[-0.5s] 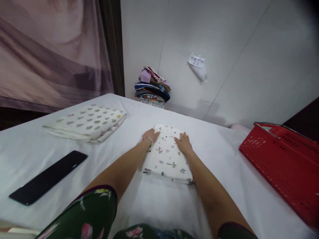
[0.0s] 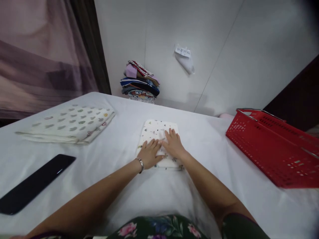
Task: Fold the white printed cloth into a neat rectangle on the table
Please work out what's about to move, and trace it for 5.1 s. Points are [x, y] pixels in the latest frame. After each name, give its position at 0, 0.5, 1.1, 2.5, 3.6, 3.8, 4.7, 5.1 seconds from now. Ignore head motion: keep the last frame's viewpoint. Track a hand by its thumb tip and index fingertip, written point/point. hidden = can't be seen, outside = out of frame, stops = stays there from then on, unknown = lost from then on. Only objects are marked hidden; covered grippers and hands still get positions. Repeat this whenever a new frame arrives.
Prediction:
left hand: [164, 155]/[162, 144] [164, 156]/[163, 145] [164, 156]/[162, 146] [162, 155]/[162, 150] [156, 150]/[155, 144] stops
right hand: [163, 140]/[167, 132] [174, 138]/[173, 135] [178, 144]/[181, 147] [182, 153]/[186, 158] [188, 163]/[188, 167] [182, 157]/[181, 149] [163, 133]/[168, 126] [167, 132]/[172, 127]

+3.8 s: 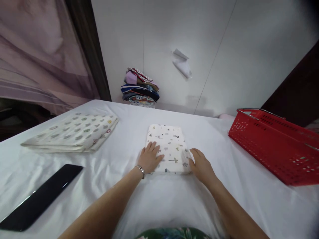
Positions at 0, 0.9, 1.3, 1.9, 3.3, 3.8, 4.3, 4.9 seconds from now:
white cloth with small plant and animal prints: [166, 147] [166, 147] [168, 148] [168, 148] [154, 137] [151, 132] [156, 136] [161, 148]
left hand: [162, 155]/[159, 147] [161, 157]/[160, 148] [161, 155]/[159, 147] [163, 132]/[158, 126] unknown
right hand: [190, 159]/[188, 152] [168, 137]/[172, 129] [171, 135]/[175, 130] [171, 135]/[174, 130] [175, 132]/[177, 128] [146, 164]/[140, 154] [177, 153]/[167, 150] [173, 165]/[168, 153]

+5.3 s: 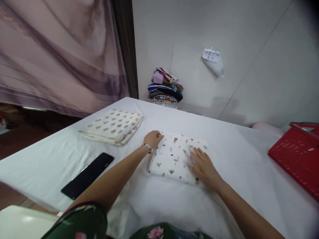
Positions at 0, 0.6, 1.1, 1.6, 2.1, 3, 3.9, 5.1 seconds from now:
left hand: [163, 136]/[160, 137] [163, 134]/[159, 136] [174, 141]/[169, 133] [172, 139]/[167, 131] [159, 155]/[158, 148] [155, 156]/[152, 159] [159, 143]/[158, 149] [156, 178]/[165, 171]
right hand: [192, 165]/[191, 153] [192, 161]/[192, 153] [189, 145]/[192, 138] [192, 145]/[195, 138] [202, 183]/[199, 168] [208, 173]/[208, 166] [209, 174]/[207, 167] [212, 188]/[201, 175]

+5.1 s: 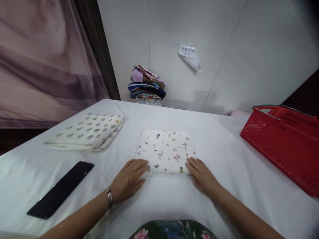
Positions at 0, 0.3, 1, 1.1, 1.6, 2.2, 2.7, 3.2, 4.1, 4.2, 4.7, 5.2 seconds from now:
white cloth with small plant and animal prints: [166, 151] [166, 150] [168, 142] [170, 141] [175, 150] [174, 148] [172, 146] [174, 148] stops
left hand: [141, 176]/[150, 167] [135, 170]/[148, 161] [139, 155]/[145, 147] [138, 149]/[143, 140] [152, 129]/[150, 124] [155, 130]/[152, 126] [150, 163]/[153, 157] [150, 165]/[152, 157] [153, 170]/[154, 161] [151, 167]/[153, 160] [143, 168]/[149, 161] [142, 167]/[148, 163]
right hand: [196, 173]/[185, 165] [196, 168]/[185, 161] [201, 143]/[194, 135] [204, 138]/[198, 129] [198, 128]/[199, 121] [191, 132]/[192, 128] [191, 167]/[186, 161] [203, 167]/[197, 160] [204, 167]/[200, 158] [204, 167]/[199, 158] [203, 166]/[196, 161] [203, 167]/[197, 164]

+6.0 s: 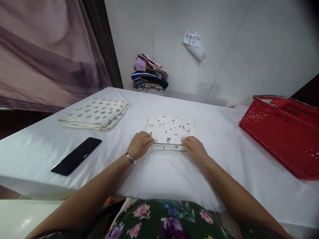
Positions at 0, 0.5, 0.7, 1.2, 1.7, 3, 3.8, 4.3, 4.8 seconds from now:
white cloth with small plant and animal prints: [171, 131] [171, 131] [171, 132] [170, 131] [170, 133] [169, 134] [180, 134] stops
left hand: [154, 141]/[154, 142] [161, 136]/[162, 133] [163, 142]/[163, 134] [162, 142]/[162, 134] [163, 127]/[161, 121] [154, 126]/[147, 124] [159, 130]/[152, 128] [155, 122]/[155, 123] [154, 123]/[155, 123]
right hand: [184, 143]/[181, 143] [182, 147]/[180, 148] [183, 149]/[181, 152] [168, 139]/[168, 131] [173, 143]/[173, 135] [193, 131]/[199, 130] [196, 130]/[197, 125] [155, 121]/[158, 123] [157, 122]/[157, 124]

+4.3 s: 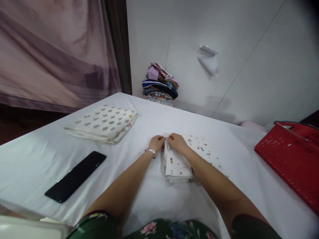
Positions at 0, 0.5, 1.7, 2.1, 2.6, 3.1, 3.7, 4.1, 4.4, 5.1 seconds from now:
right hand: [167, 139]/[169, 140] [168, 139]/[167, 141] [170, 141]/[170, 142] [168, 142]/[168, 143] [171, 142]/[171, 141] [173, 142]/[170, 142] [171, 143]/[169, 143] [169, 142]/[168, 142] [169, 141]/[169, 141] [167, 134]/[166, 135]

